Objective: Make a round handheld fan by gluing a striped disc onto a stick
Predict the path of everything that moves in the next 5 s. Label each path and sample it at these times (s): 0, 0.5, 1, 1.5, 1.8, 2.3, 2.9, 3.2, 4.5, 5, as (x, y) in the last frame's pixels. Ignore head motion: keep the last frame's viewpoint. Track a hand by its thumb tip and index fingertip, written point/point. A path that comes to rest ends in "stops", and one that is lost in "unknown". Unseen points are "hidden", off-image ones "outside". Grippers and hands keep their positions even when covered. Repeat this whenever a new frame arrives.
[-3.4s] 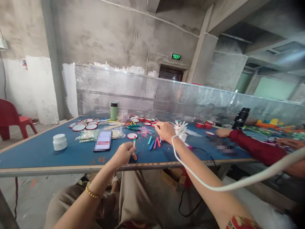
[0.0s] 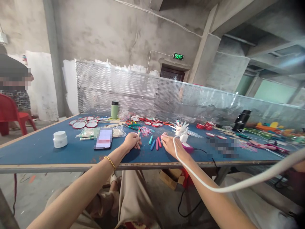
wooden stick with green tip: (139, 134) (139, 135) (139, 134) (139, 134) (139, 134) (139, 135) (136, 131) (136, 128) (137, 127) (139, 129)
pink marker: (157, 144) (157, 144) (157, 144) (157, 144) (157, 144) (159, 140) (162, 134) (139, 130) (141, 134) (142, 135)
left hand: (141, 139)/(140, 140) (140, 138)/(140, 140) (140, 139)/(140, 140) (140, 139)/(140, 141) (140, 139)/(140, 141) (140, 139)/(141, 140) (139, 134)/(140, 136) (139, 130)/(139, 134) (142, 128)/(140, 136) (144, 130)/(142, 137)

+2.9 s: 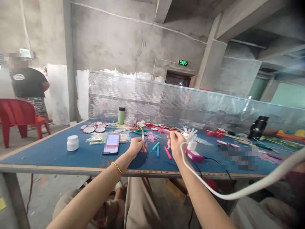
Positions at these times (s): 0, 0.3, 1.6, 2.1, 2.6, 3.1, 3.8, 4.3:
pink marker: (169, 141) (147, 136) (148, 141) (150, 142) (160, 136) (163, 138) (161, 142) (161, 143)
left hand: (146, 140)/(147, 142) (146, 136)/(146, 141) (149, 135)/(146, 142) (151, 136)/(148, 143) (148, 136)/(148, 139) (148, 137)/(147, 139) (152, 140)/(151, 144) (153, 139)/(151, 144)
right hand: (170, 131)/(169, 135) (147, 127)/(149, 134) (147, 138)/(144, 139) (150, 140)/(147, 140) (155, 133)/(152, 133) (154, 133)/(154, 134) (153, 137)/(153, 141) (153, 138)/(152, 141)

